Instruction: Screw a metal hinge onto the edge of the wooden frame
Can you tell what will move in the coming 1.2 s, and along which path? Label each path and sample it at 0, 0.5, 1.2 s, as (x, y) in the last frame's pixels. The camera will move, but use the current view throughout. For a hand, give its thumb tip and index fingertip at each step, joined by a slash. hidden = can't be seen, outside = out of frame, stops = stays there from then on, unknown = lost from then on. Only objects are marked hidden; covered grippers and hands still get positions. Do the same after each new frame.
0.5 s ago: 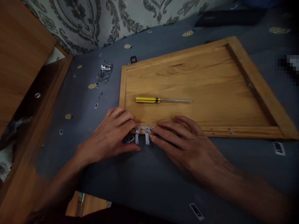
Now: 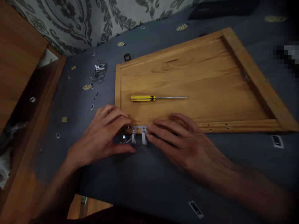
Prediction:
left hand: (138, 150)/(133, 125) (137, 144)/(133, 124) (96, 91)/(96, 101)

